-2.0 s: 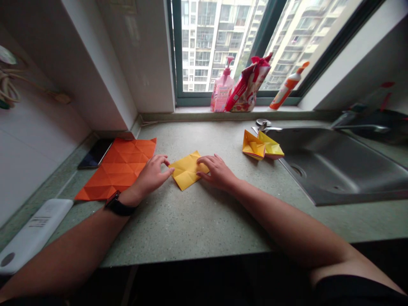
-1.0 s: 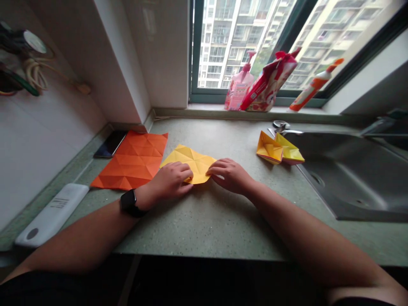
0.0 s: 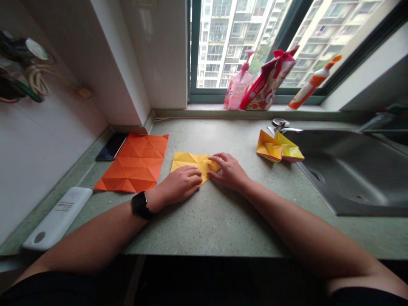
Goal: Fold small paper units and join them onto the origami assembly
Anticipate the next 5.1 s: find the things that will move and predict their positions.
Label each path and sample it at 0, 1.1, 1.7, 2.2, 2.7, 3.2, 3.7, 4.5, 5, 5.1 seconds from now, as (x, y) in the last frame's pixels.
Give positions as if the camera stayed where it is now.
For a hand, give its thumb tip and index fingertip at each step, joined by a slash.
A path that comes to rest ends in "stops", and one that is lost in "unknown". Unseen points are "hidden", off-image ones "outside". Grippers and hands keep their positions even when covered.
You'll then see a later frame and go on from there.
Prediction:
yellow folded paper sheet: (195, 167) (196, 166) (195, 166) (196, 166) (203, 165) (205, 163) (202, 169) stops
left hand: (199, 187)/(202, 186) (202, 193)/(209, 183) (200, 195)/(207, 186) (190, 195)/(192, 191) (188, 185)/(194, 180) (194, 180)/(199, 179) (188, 171)/(193, 172) (193, 175)/(194, 165) (200, 195)/(206, 188) (200, 201)/(208, 190)
right hand: (208, 172)/(207, 161) (224, 161)/(223, 150) (210, 177)/(207, 180) (210, 178)/(208, 179) (213, 172)/(216, 172) (212, 173)/(212, 172) (208, 182)/(204, 178) (210, 184)/(206, 182) (211, 179)/(207, 178) (211, 178)/(205, 174)

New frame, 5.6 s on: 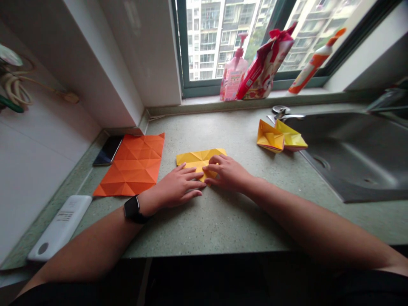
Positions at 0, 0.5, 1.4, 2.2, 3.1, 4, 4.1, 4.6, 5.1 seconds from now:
yellow folded paper sheet: (200, 163) (200, 164) (201, 163) (197, 180) (201, 172) (203, 173) (203, 173) (203, 173) (211, 172)
left hand: (201, 195)/(206, 188) (186, 172)/(183, 176) (206, 200)/(212, 188) (190, 170)/(191, 164) (189, 180)/(196, 171) (192, 179)/(200, 178) (195, 181)/(201, 180) (201, 186)/(205, 181) (201, 186)/(205, 181)
right hand: (205, 180)/(203, 173) (205, 181)/(203, 172) (211, 172)/(204, 171) (212, 183)/(200, 179) (211, 179)/(205, 178) (211, 172)/(208, 172) (211, 172)/(210, 174) (209, 174)/(209, 172) (228, 170)/(228, 162)

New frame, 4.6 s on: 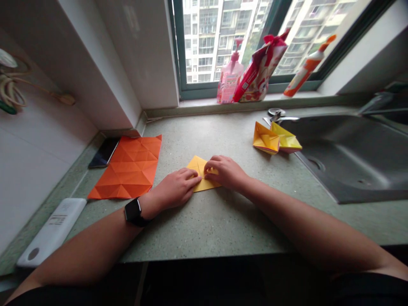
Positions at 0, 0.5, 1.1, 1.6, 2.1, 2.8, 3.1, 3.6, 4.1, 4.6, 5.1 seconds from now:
yellow folded paper sheet: (200, 174) (208, 173) (204, 173) (198, 174) (195, 175) (194, 172) (194, 169) (174, 147) (181, 170) (191, 172) (196, 169)
left hand: (197, 187)/(202, 182) (197, 188)/(201, 183) (198, 190)/(201, 184) (192, 186)/(191, 185) (179, 178)/(171, 180) (175, 168)/(173, 171) (175, 164)/(173, 157) (174, 165)/(180, 161) (193, 200)/(190, 184) (188, 188)/(186, 173) (189, 185)/(191, 178)
right hand: (206, 175)/(206, 173) (225, 172)/(225, 164) (211, 169)/(208, 170) (206, 179)/(201, 181) (207, 180)/(201, 180) (208, 177)/(201, 178) (208, 176)/(201, 177) (216, 159)/(209, 161) (214, 161)/(207, 162) (203, 184)/(199, 177) (207, 181)/(201, 176)

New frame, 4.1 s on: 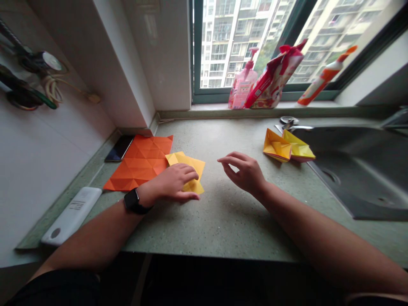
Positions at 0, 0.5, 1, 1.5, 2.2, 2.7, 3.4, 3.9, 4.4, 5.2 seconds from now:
yellow folded paper sheet: (190, 170) (199, 173) (204, 171) (204, 173) (207, 171) (212, 172) (208, 169) (204, 171) (202, 174) (199, 170)
left hand: (201, 200)/(197, 184) (196, 188)/(194, 174) (197, 185)/(199, 179) (193, 178)/(202, 170) (200, 185)/(209, 186) (199, 183)/(209, 186) (204, 187)/(211, 185) (194, 189)/(193, 188) (197, 184)/(198, 175) (202, 191)/(204, 181)
right hand: (224, 164)/(216, 165) (211, 186)/(207, 179) (215, 184)/(209, 178) (216, 179)/(209, 175) (211, 179)/(208, 169) (228, 177)/(224, 161) (225, 176)/(210, 177) (223, 181)/(209, 182) (223, 181)/(210, 181) (216, 185)/(213, 182)

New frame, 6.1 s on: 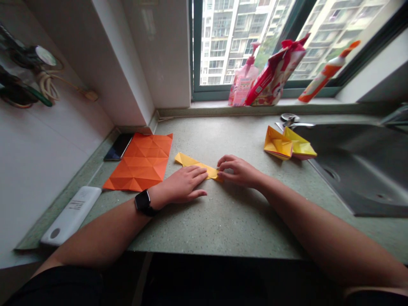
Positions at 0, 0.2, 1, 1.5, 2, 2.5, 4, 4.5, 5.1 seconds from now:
yellow folded paper sheet: (198, 167) (199, 167) (199, 168) (200, 168) (212, 172) (216, 173) (217, 167) stops
left hand: (207, 194)/(210, 177) (209, 195)/(214, 178) (209, 192)/(213, 180) (209, 192)/(213, 179) (201, 180)/(203, 169) (196, 180)/(196, 181) (201, 186)/(205, 185) (195, 188)/(201, 189) (196, 178)/(194, 177)
right hand: (218, 175)/(218, 177) (216, 170)/(216, 171) (218, 174)/(216, 160) (230, 162)/(220, 162) (230, 169)/(222, 171) (230, 165)/(226, 166) (214, 188)/(204, 186) (214, 186)/(206, 187) (213, 189)/(203, 185)

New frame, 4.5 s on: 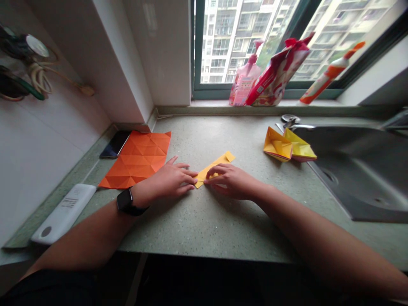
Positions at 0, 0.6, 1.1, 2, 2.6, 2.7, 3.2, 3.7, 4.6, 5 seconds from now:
yellow folded paper sheet: (214, 168) (213, 168) (212, 170) (199, 164) (195, 166) (195, 166) (194, 167) (194, 167) (194, 167) (201, 170)
left hand: (192, 188)/(198, 189) (194, 178)/(192, 177) (188, 172)/(186, 172) (201, 192)/(207, 184) (204, 197)/(206, 181) (204, 197)/(206, 182) (205, 201)/(211, 181) (206, 200)/(211, 183) (205, 198)/(211, 182) (194, 176)/(193, 164)
right hand: (211, 186)/(203, 187) (211, 190)/(200, 185) (233, 155)/(224, 144) (224, 162)/(216, 153) (213, 184)/(211, 183) (214, 181)/(212, 183) (215, 176)/(216, 176) (213, 177)/(213, 173) (217, 181)/(213, 183) (224, 173)/(225, 178)

